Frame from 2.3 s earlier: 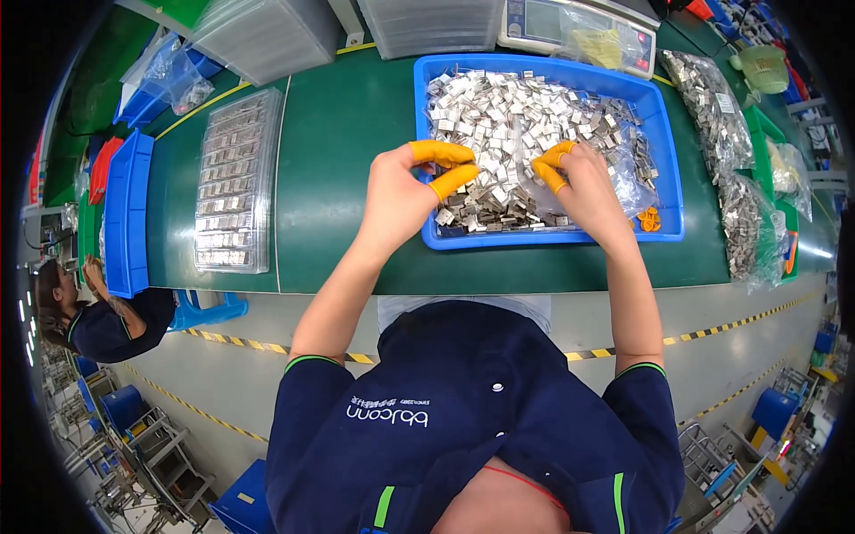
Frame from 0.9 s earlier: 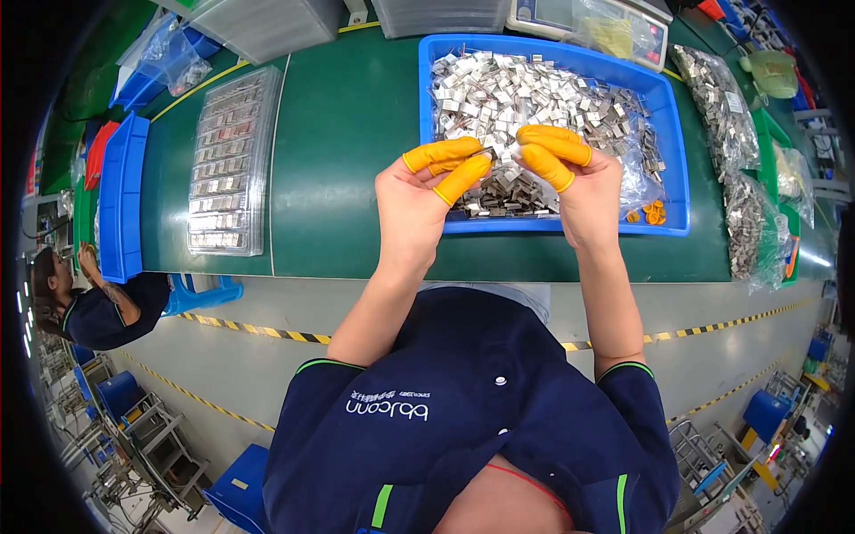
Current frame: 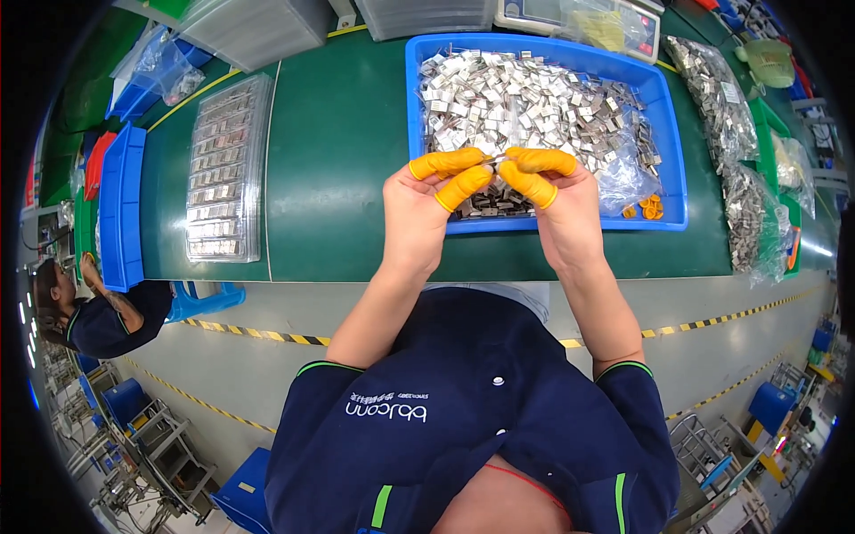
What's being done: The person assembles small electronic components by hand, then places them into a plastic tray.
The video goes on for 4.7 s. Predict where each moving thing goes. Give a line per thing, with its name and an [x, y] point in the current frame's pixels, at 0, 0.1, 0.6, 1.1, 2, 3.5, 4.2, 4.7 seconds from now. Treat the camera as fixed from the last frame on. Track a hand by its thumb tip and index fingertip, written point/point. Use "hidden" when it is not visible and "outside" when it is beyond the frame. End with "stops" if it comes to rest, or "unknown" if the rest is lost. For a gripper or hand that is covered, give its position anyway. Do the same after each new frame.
small metal connector shell: [489, 160] [492, 170] [540, 141] hidden hidden hidden hidden hidden
small white connector insert: [501, 159] [500, 169] [548, 138] hidden hidden hidden hidden hidden
small white connector insert: hidden hidden hidden hidden [502, 149] [513, 166] hidden hidden
left hand: [480, 177]/[472, 156] [480, 182]/[475, 159] [517, 148]/[516, 130] [473, 173]/[479, 160] [480, 167]/[479, 141] [483, 172]/[479, 151] [511, 158]/[514, 127] [484, 192]/[487, 174]
right hand: [516, 173]/[521, 155] [511, 183]/[514, 162] [558, 143]/[553, 128] [544, 175]/[547, 161] [514, 160]/[514, 138] [526, 184]/[534, 165] [612, 125]/[617, 110] [562, 174]/[566, 159]

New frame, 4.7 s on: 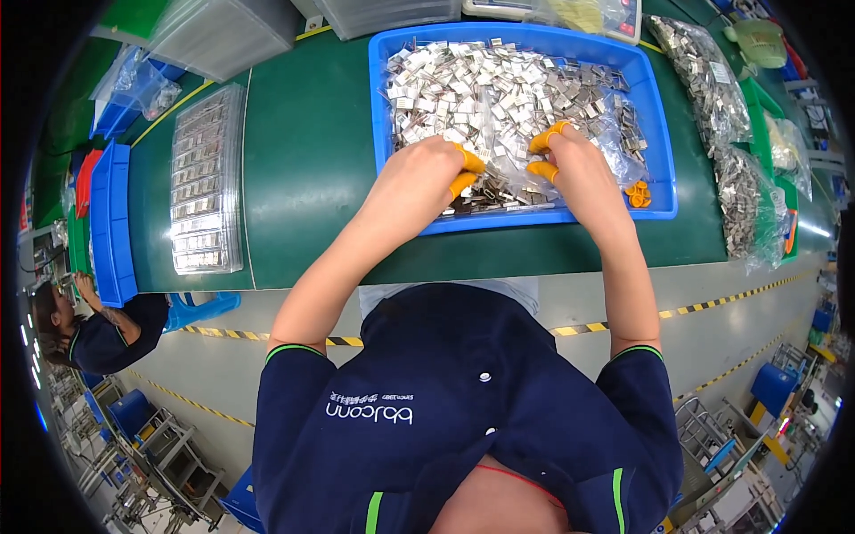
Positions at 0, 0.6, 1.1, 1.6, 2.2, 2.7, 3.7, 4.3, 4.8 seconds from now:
small metal connector shell: hidden [444, 156] [461, 160] [455, 140] [483, 154] [477, 164] hidden hidden hidden
small white connector insert: hidden [535, 154] [501, 131] [468, 143] [518, 133] [493, 160] hidden hidden hidden
small white connector insert: hidden hidden hidden hidden hidden hidden hidden [540, 143] [491, 156]
left hand: [461, 188]/[464, 169] [440, 169]/[432, 147] [461, 174]/[451, 159] [454, 153]/[448, 134] [479, 170]/[475, 149] [475, 180]/[471, 158] [477, 162]/[482, 142] [480, 186]/[481, 168] [467, 177]/[468, 163]
right hand: [543, 164]/[547, 150] [550, 170]/[541, 152] [516, 142]/[509, 127] [478, 162]/[478, 142] [523, 146]/[520, 122] [509, 167]/[509, 147] [528, 160]/[528, 146] [554, 155]/[550, 137] [507, 161]/[501, 140]

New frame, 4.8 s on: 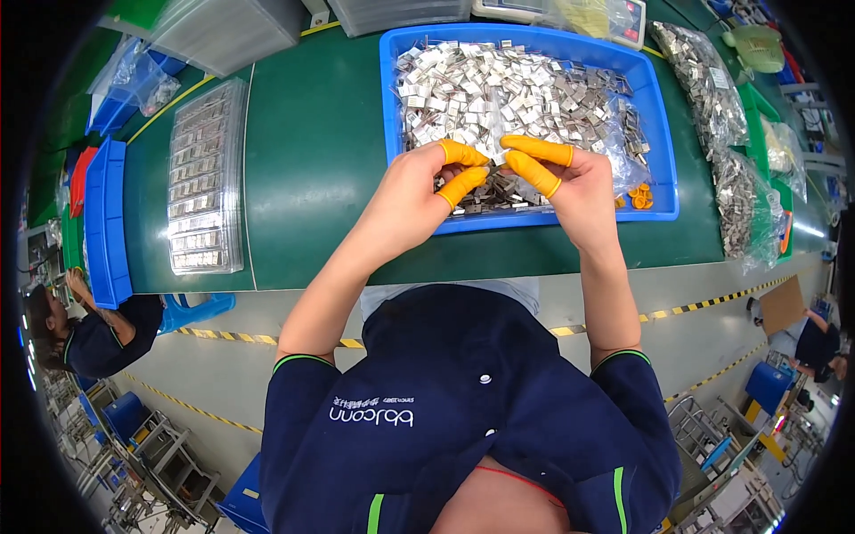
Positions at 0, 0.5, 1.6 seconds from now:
small metal connector shell: [488, 167] [488, 173] [512, 197]
small white connector insert: [501, 156] [500, 177] [521, 199]
left hand: [477, 177]/[477, 163] [474, 182]/[478, 166] [492, 193]/[498, 175]
right hand: [517, 161]/[510, 141] [518, 183]/[512, 164] [528, 198]/[519, 169]

